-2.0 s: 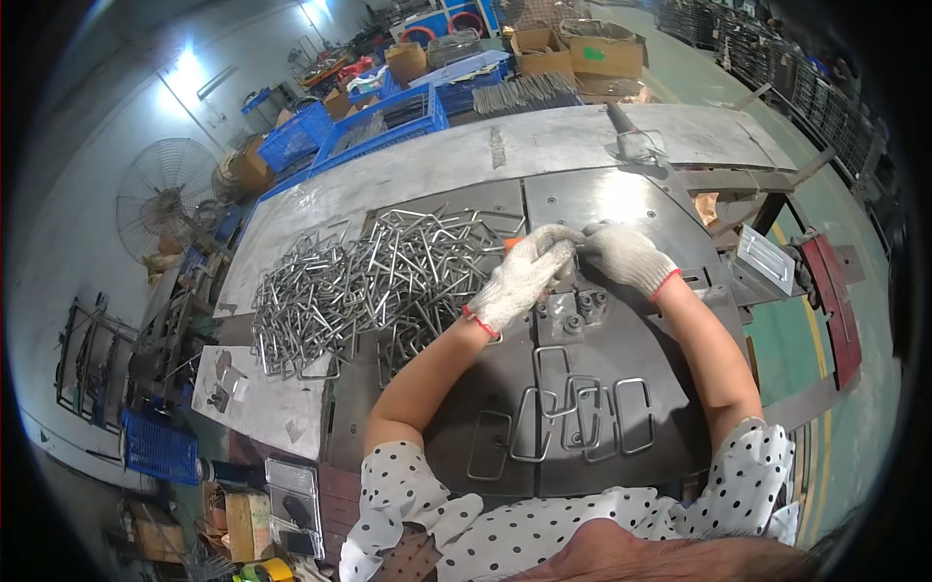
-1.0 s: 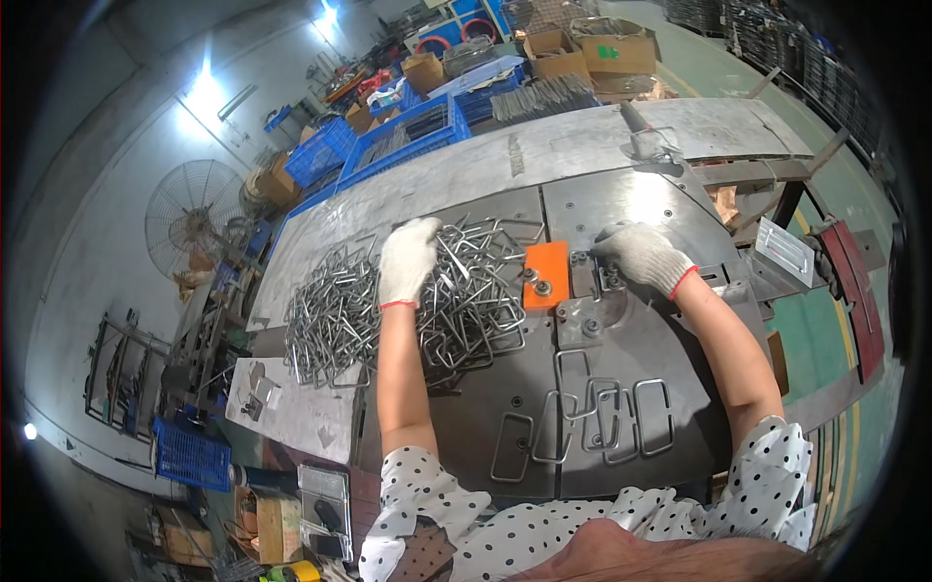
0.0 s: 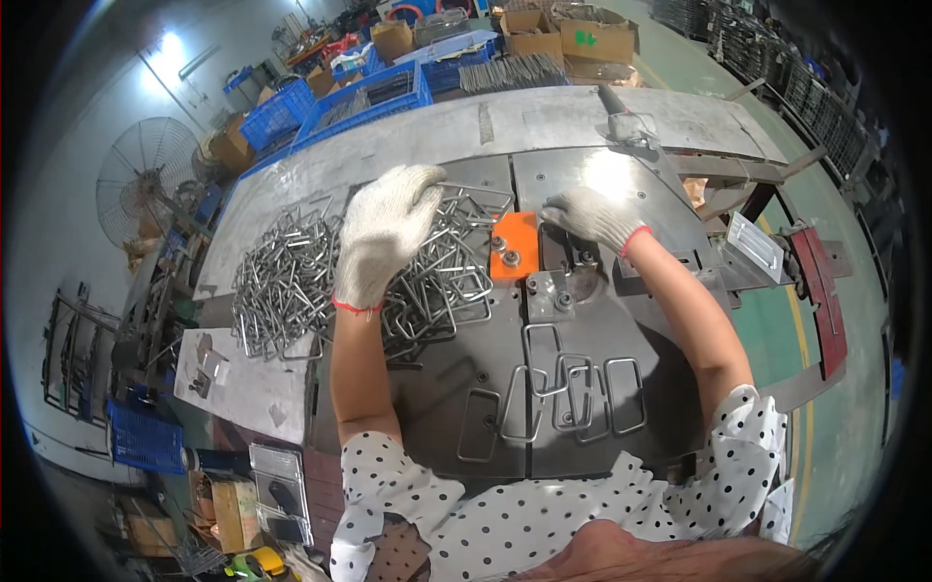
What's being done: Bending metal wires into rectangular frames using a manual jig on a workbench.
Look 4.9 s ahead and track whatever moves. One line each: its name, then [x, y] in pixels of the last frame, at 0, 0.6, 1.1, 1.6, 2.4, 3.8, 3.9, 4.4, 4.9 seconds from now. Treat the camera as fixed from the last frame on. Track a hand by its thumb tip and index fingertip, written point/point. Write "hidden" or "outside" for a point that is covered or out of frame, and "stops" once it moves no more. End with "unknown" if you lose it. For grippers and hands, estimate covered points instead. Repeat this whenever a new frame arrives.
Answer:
bent steel wire frame: [565, 242] [567, 235] [537, 223] [551, 247] [595, 379] stops
bent steel wire frame: [475, 201] [478, 203] [480, 207] [467, 205] [557, 214] [585, 235] [579, 233] [563, 231] [565, 230]
left hand: [439, 198]/[436, 179] [438, 198]/[438, 180] [444, 202]/[445, 181] [436, 197]/[436, 182] [509, 198]/[518, 197] [582, 232]/[591, 231] [576, 224]/[583, 224] [550, 227]/[558, 226] [556, 225]/[563, 225]
right hand: [545, 215]/[553, 212] [545, 207]/[561, 208] [523, 227]/[551, 222] [526, 229]/[549, 219] [575, 188]/[568, 179] [580, 240]/[568, 223] [580, 242]/[570, 228] [575, 246]/[563, 232] [577, 243]/[561, 230]

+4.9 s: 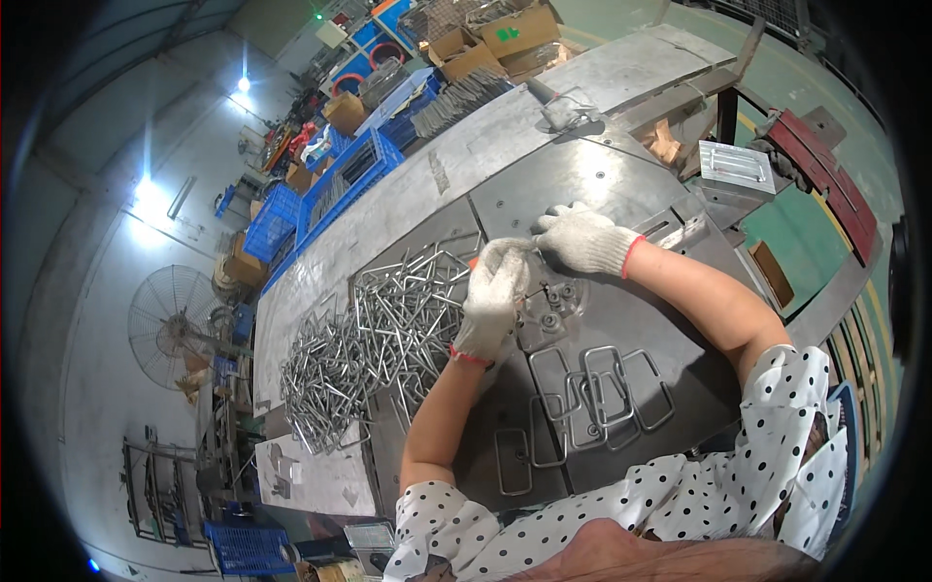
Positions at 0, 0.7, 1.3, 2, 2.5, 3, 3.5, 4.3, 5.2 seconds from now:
left hand: [516, 252]/[524, 248] [510, 256]/[519, 252] [509, 256]/[518, 252] [511, 259]/[519, 255] [513, 256]/[524, 252] [538, 237]/[544, 231] [535, 234]/[543, 229] [391, 245]/[407, 234] [458, 290]/[459, 265]
right hand: [556, 252]/[537, 245] [557, 251]/[537, 245] [556, 249]/[537, 244] [556, 246]/[533, 243] [556, 244]/[533, 241] [567, 219]/[542, 212] [567, 211]/[544, 206] [559, 241]/[533, 239] [508, 252]/[522, 243]

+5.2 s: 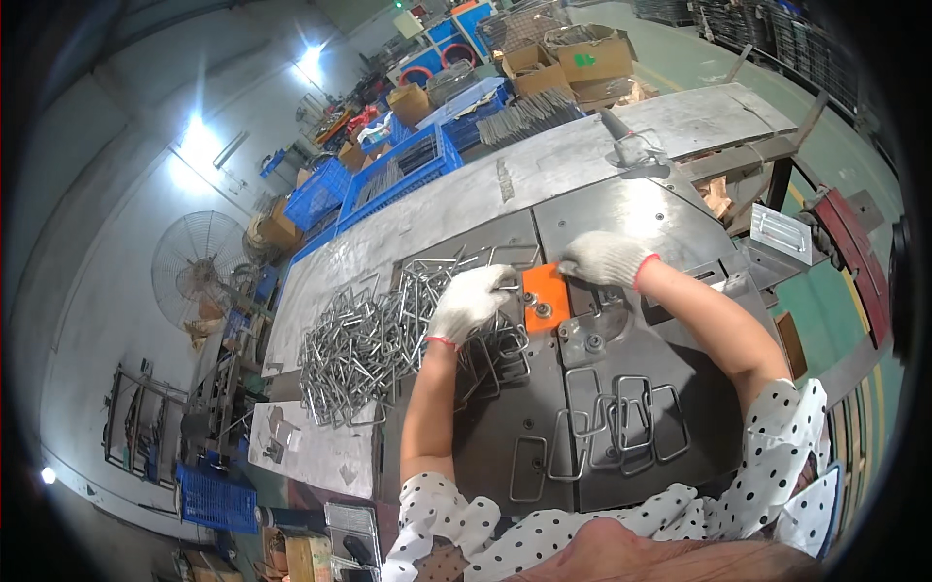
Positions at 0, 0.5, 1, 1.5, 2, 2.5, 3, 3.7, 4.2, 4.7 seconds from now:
bent steel wire frame: [580, 287] [567, 288] [570, 288] [586, 403] stops
bent steel wire frame: hidden [491, 269] [463, 223] [471, 232] [545, 242] [566, 296] [587, 269] stops
left hand: [507, 295]/[512, 273] [484, 279]/[480, 264] [434, 235]/[438, 234] [452, 238]/[457, 234] [510, 253]/[523, 245] [500, 246]/[514, 238] [553, 267]/[571, 260] [564, 272]/[578, 266] stops
right hand: [561, 270]/[574, 265] [544, 283]/[573, 269] [544, 277]/[572, 267] [537, 362]/[555, 341] [568, 248]/[573, 239] [576, 306]/[587, 288] [607, 274]/[596, 267] [605, 274]/[585, 269] stops

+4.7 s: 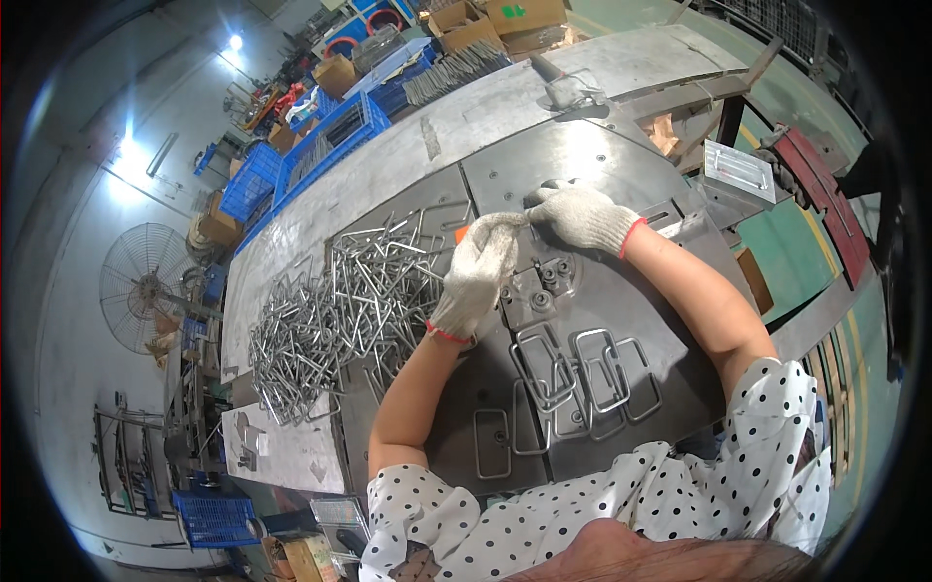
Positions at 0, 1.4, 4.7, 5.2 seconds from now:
bent steel wire frame: [529, 221] [531, 225] hidden [544, 364]
left hand: [504, 232]/[515, 222] [391, 210]/[409, 198] unknown
right hand: [548, 227]/[525, 219] [538, 210]/[523, 200] [592, 353]/[566, 322] [746, 357]/[729, 321]

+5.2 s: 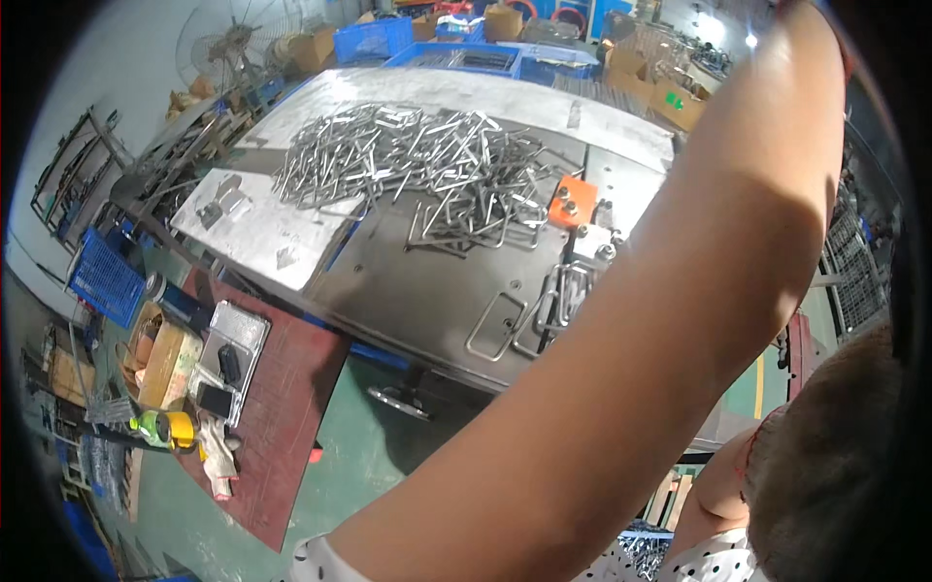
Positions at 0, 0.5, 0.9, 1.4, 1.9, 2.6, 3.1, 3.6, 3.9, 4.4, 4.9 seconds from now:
U-shaped steel wire: hidden hidden hidden outside [440, 62] [525, 216] [400, 284] [374, 299] [379, 290] hidden hidden
left hand: [743, 213]/[738, 187] [686, 239]/[688, 207] [636, 243]/[643, 206] [595, 263]/[614, 227] [500, 271]/[528, 231] [541, 347]/[575, 299] [514, 312]/[528, 268] [410, 304]/[409, 291] [427, 289]/[425, 275] [436, 294]/[438, 278] [440, 304]/[445, 290]
right hand: [735, 346]/[732, 318] [784, 377]/[788, 349] [818, 346]/[823, 314] [567, 320]/[552, 289] [542, 299]/[519, 269] [757, 362]/[749, 321] [825, 378]/[829, 344] [726, 405]/[728, 411] [740, 396]/[741, 399] [757, 384]/[754, 380] [756, 384]/[754, 382]

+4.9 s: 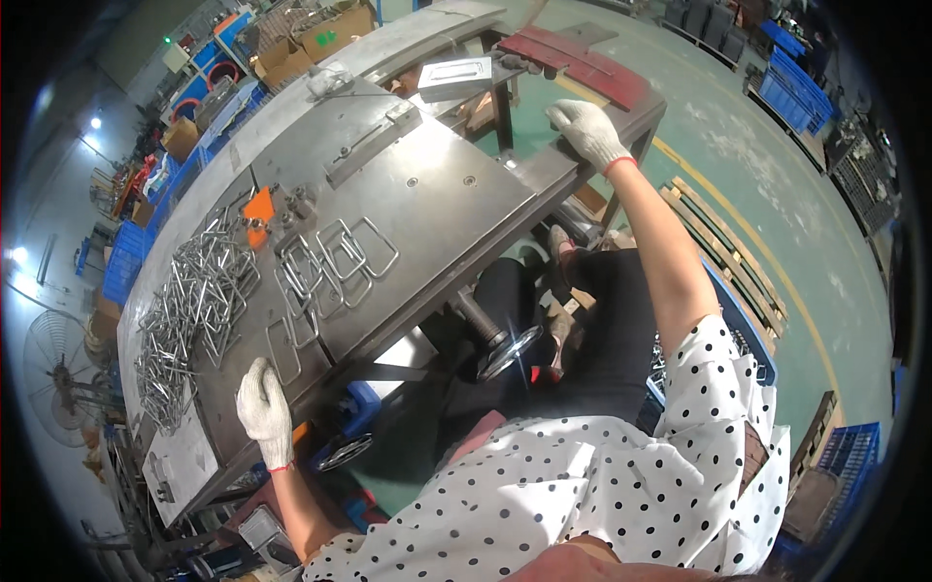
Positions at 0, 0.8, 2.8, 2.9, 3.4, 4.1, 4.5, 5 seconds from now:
left hand: [268, 373]/[262, 361] [287, 370]/[281, 357] [268, 377]/[257, 366] [267, 372]/[257, 361] [285, 381]/[274, 368] [275, 372]/[265, 360] stops
right hand: [546, 112]/[550, 113] [507, 147]/[510, 142] [502, 164]/[512, 167] [500, 159]/[509, 162] [523, 168]/[526, 167] [505, 155]/[519, 160] [503, 157]/[520, 163] [512, 153]/[528, 154]

